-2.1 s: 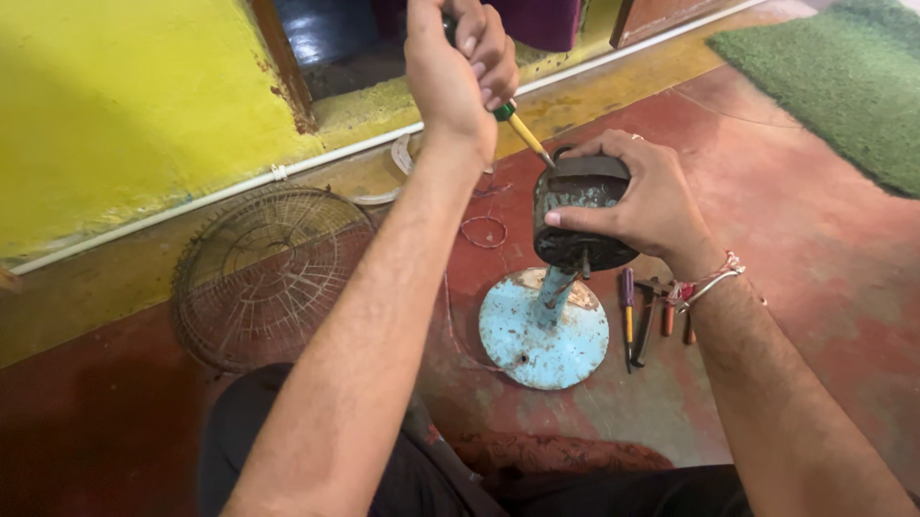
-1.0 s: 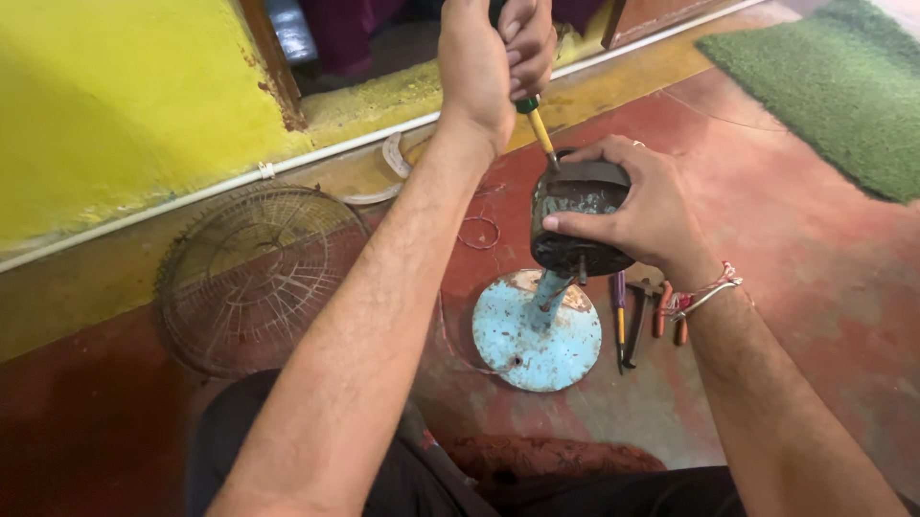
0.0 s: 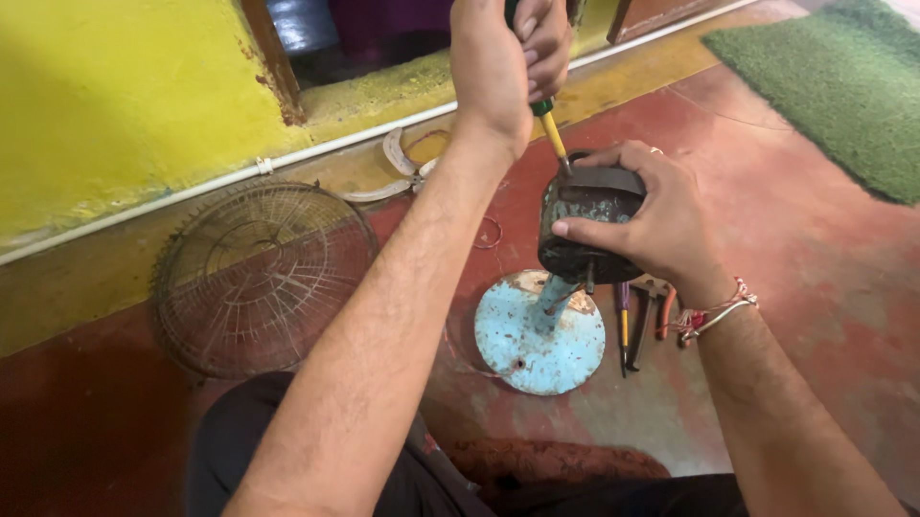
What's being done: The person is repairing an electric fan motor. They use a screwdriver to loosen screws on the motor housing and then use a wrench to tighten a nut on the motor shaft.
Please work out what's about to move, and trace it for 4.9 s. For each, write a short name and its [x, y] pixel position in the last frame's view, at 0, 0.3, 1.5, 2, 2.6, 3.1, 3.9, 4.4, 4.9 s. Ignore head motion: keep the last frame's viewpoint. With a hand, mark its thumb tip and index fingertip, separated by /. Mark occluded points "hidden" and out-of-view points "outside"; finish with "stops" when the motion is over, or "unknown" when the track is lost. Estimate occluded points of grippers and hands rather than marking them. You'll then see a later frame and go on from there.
green-handled screwdriver: [542, 106] [547, 145] [538, 80] [550, 84] [531, 114] [508, 133] hidden hidden hidden
fan motor on blue stand: [592, 225] [587, 220] [585, 219] [569, 217] [567, 213] [575, 220] [573, 213] stops
left hand: outside/[513, 34] outside/[492, 46] [560, 224]/[549, 151] [593, 261]/[526, 185] [589, 265]/[519, 170] [559, 216]/[551, 168] [598, 258]/[540, 158] stops
right hand: [562, 229]/[581, 172] [559, 227]/[579, 171] [537, 59]/[548, 21] [552, 69]/[575, 70] [534, 113]/[503, 59] [517, 131]/[492, 102] [527, 154]/[530, 110] [530, 146]/[537, 133] [541, 147]/[542, 122]

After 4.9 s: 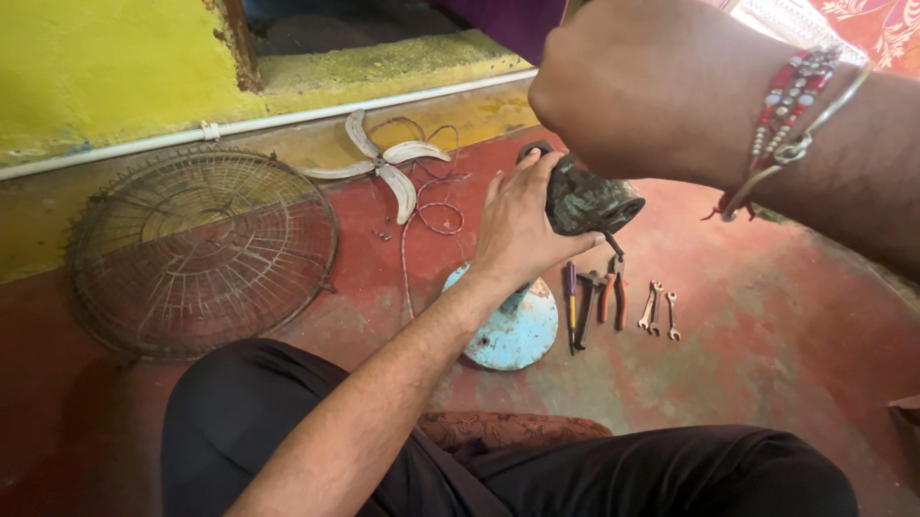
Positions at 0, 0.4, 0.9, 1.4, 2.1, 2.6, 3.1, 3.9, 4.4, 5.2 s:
green-handled screwdriver: hidden [591, 149] [589, 142] [590, 145] [591, 148] [585, 147] [580, 146] [588, 132] [594, 123] hidden
right hand: [617, 126]/[623, 104] [515, 71]/[560, 102] [569, 7]/[604, 107] [531, 88]/[604, 130] [571, 8]/[596, 99] [520, 22]/[552, 110] [536, 10]/[568, 90] [556, 30]/[605, 69] [568, 18]/[616, 67] [522, 34]/[545, 95]

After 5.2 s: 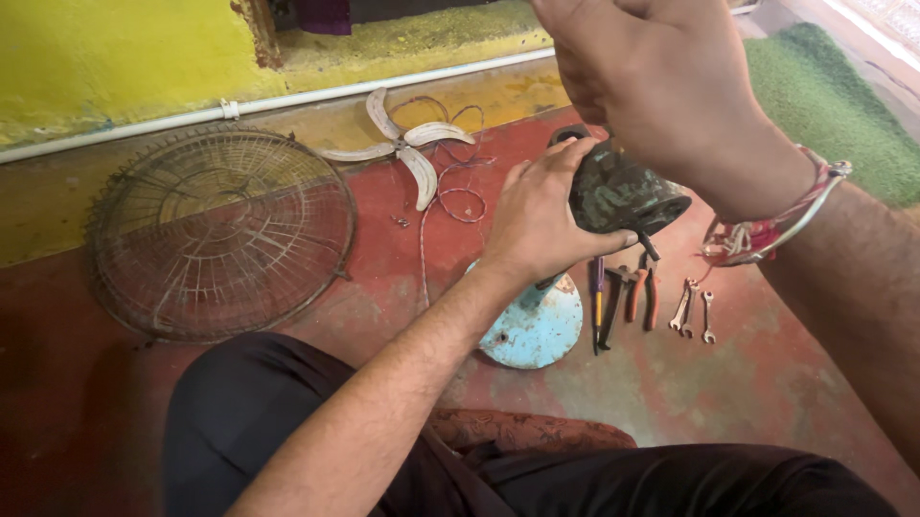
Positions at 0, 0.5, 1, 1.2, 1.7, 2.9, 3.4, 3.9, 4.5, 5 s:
green-handled screwdriver: hidden hidden [618, 155] [627, 150] hidden hidden [632, 132] [636, 134] [634, 143] [689, 145]
right hand: outside/[581, 74] outside/[593, 95] [561, 44]/[624, 117] [572, 37]/[650, 104] outside/[606, 58] outside/[644, 42] outside/[654, 48] outside/[645, 49] [588, 13]/[675, 76] outside/[640, 87]

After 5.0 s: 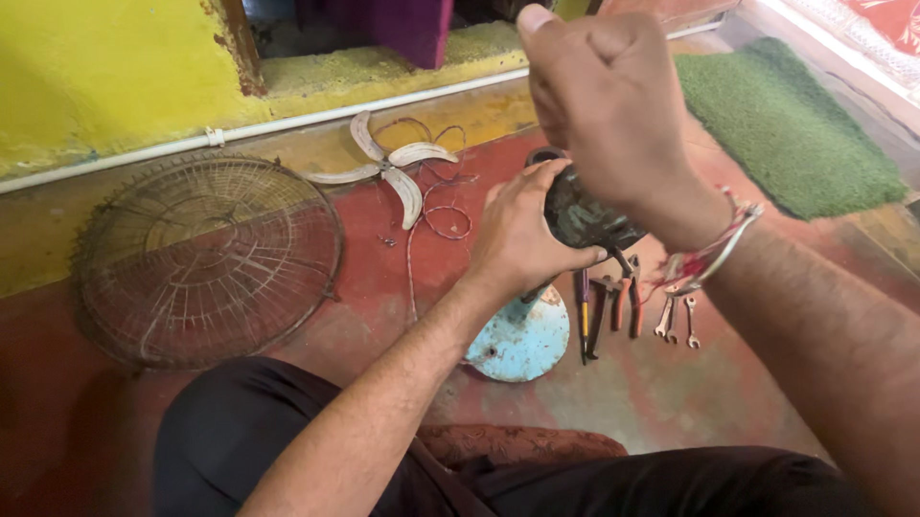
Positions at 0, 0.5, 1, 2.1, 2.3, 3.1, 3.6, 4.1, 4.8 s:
green-handled screwdriver: [641, 160] [683, 157] [713, 156] [625, 126] [652, 131] [715, 177] [665, 140] [717, 172] [770, 178]
fan motor on blue stand: [594, 210] [605, 217] [620, 216] [608, 213] [613, 215] [614, 221] [605, 211] [608, 211] [608, 203]
left hand: [598, 256]/[564, 158] [617, 232]/[578, 144] [633, 173]/[608, 163] [586, 171]/[566, 148] [591, 175]/[578, 158] [590, 210]/[576, 181] [589, 203]/[568, 181] [579, 193]/[565, 174] [618, 233]/[574, 154]

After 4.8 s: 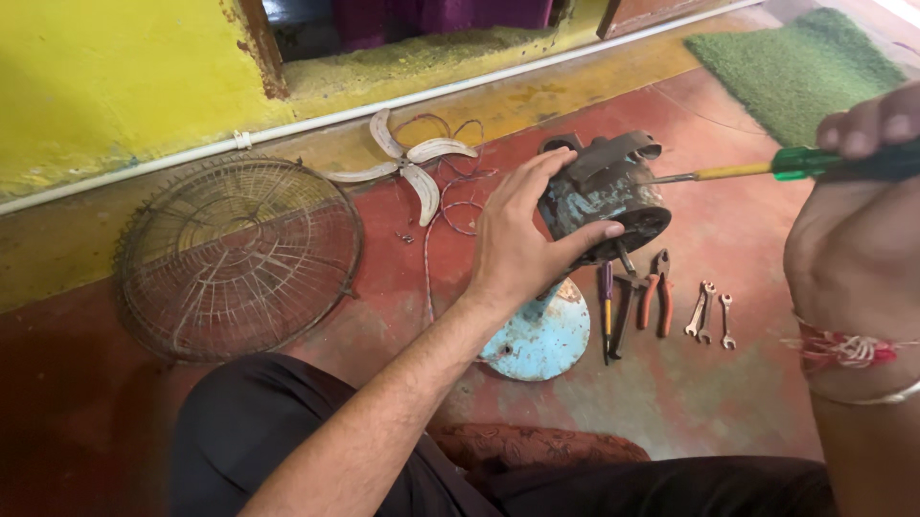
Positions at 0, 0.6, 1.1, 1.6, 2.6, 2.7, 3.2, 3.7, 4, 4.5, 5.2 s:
green-handled screwdriver: [793, 164] [769, 227] [714, 254] [699, 266] [649, 235] [646, 236] [642, 232] [711, 195] [767, 146] [718, 105] [689, 82]
fan motor on blue stand: [608, 198] [618, 204] [622, 203] [621, 201] [626, 207] [624, 210] [620, 209] [611, 223] [606, 220] [606, 213] [619, 211]
left hand: [619, 230]/[571, 148] [590, 196]/[578, 173] [600, 204]/[572, 188] [592, 202]/[569, 184] [591, 194]/[572, 173] [591, 193]/[573, 169] [591, 188]/[579, 159] [576, 185]/[573, 159] [572, 180]/[572, 149] [619, 221]/[574, 152] [598, 196]/[576, 160]
right hand: [832, 122]/[811, 119] [760, 241]/[765, 213] [718, 263]/[716, 241] [699, 277]/[705, 248] [670, 288]/[668, 248] [671, 287]/[666, 247] [654, 276]/[656, 241] [726, 206]/[702, 176] [780, 163]/[759, 130] [681, 129]/[729, 112] [692, 101]/[696, 66]

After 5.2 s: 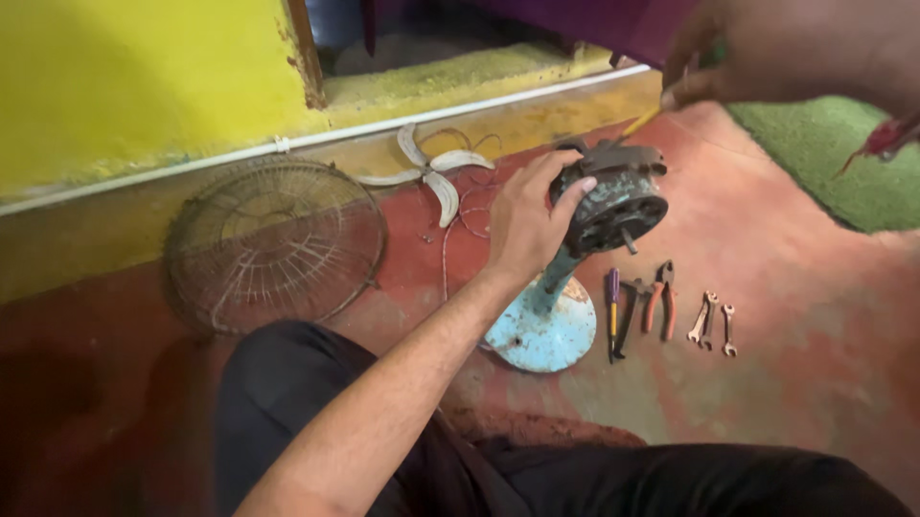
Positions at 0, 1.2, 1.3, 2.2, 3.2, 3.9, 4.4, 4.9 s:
green-handled screwdriver: [676, 95] [609, 135] [613, 139] [608, 136] [602, 137] [603, 139] [599, 147] hidden
left hand: [594, 184]/[577, 155] [613, 195]/[580, 159] [628, 215]/[579, 153] [626, 223]/[586, 150] [618, 229]/[584, 150] [624, 204]/[597, 142] [629, 235]/[592, 152] [625, 238]/[587, 151]
right hand: [676, 109]/[682, 82] [630, 141]/[628, 109] [629, 138]/[630, 110] [640, 120]/[638, 100] [597, 117]/[605, 96] [590, 117]/[606, 88] [594, 135]/[595, 97] [602, 119]/[597, 98]

